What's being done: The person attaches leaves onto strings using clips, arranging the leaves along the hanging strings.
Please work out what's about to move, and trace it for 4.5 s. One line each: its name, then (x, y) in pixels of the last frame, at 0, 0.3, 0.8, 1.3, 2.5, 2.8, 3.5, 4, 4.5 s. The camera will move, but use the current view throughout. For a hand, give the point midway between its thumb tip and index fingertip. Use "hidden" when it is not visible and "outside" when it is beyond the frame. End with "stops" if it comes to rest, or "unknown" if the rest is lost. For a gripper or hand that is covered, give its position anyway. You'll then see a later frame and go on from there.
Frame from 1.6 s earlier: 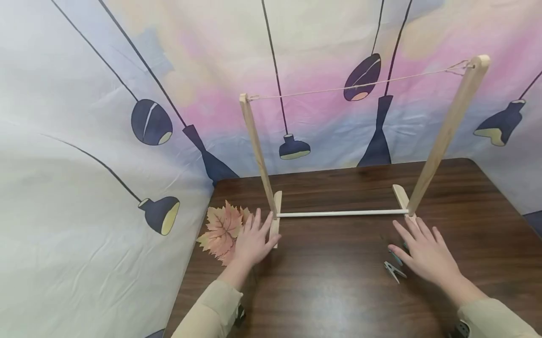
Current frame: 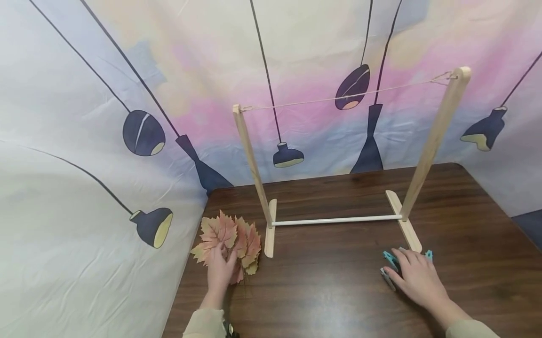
right hand: (383, 259) (379, 265) (379, 266) stops

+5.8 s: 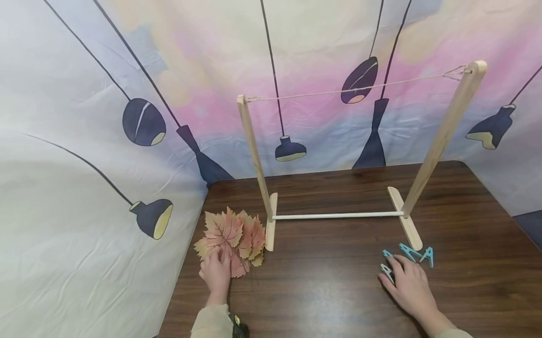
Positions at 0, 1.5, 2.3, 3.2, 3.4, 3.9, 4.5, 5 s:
orange maple leaf: (221, 233) (218, 235) (210, 231) (214, 226) (213, 224) (216, 234) (232, 245) (244, 246)
left hand: (218, 252) (222, 250) (218, 242) (222, 232) (222, 230) (220, 240) (233, 227) (238, 216)
right hand: (378, 267) (382, 267) (387, 269) (391, 274) (392, 276) (390, 275) (394, 278) (394, 277)

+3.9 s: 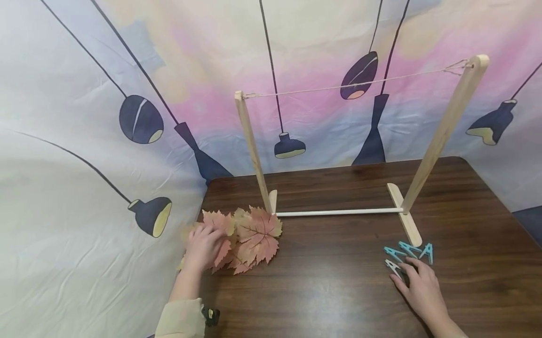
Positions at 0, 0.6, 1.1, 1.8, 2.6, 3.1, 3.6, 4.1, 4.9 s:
orange maple leaf: (215, 232) (231, 243) (243, 244) (257, 238) (265, 231) (282, 219) (296, 215) (314, 215) (342, 212)
gray clothespin: (394, 268) (395, 269) (396, 270) (396, 267) (387, 241) (377, 219) (382, 205) (402, 196) (442, 154)
left hand: (219, 238) (232, 225) (237, 214) (245, 201) (264, 198) (273, 195) (291, 198) (311, 197) (342, 191)
right hand: (389, 272) (393, 275) (394, 274) (396, 273) (385, 240) (375, 218) (379, 202) (396, 185) (435, 147)

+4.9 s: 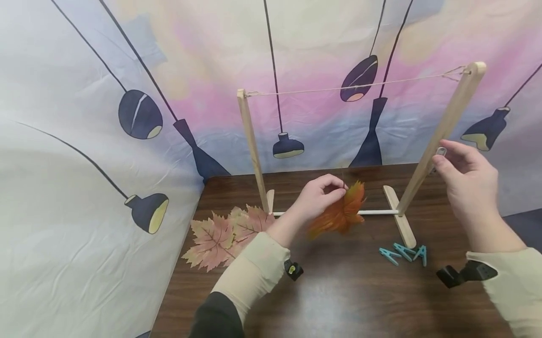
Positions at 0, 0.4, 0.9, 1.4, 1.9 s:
orange maple leaf: (340, 212) (350, 204) (355, 193) (364, 180) (379, 176)
gray clothespin: (439, 157) (437, 155) (447, 132) (461, 96) (470, 75)
left hand: (340, 191) (353, 177) (364, 168) (373, 149) (391, 138)
right hand: (432, 150) (431, 145) (440, 118) (460, 75) (475, 50)

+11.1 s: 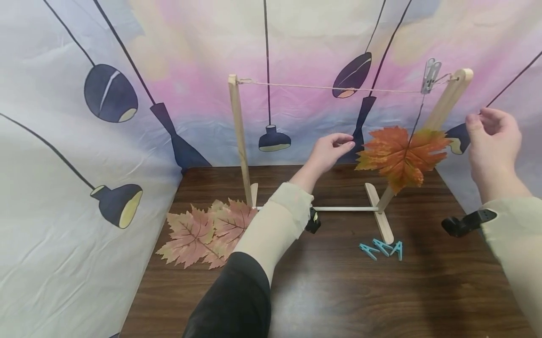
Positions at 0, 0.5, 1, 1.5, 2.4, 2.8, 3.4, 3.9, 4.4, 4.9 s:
left hand: (349, 141) (343, 151) (327, 170) (313, 185) (282, 202) (278, 214) (273, 229) (267, 234) (263, 238) (261, 237)
right hand: (472, 110) (465, 135) (454, 166) (448, 184) (430, 205) (420, 216) (404, 227) (393, 237) (387, 246) (380, 254)

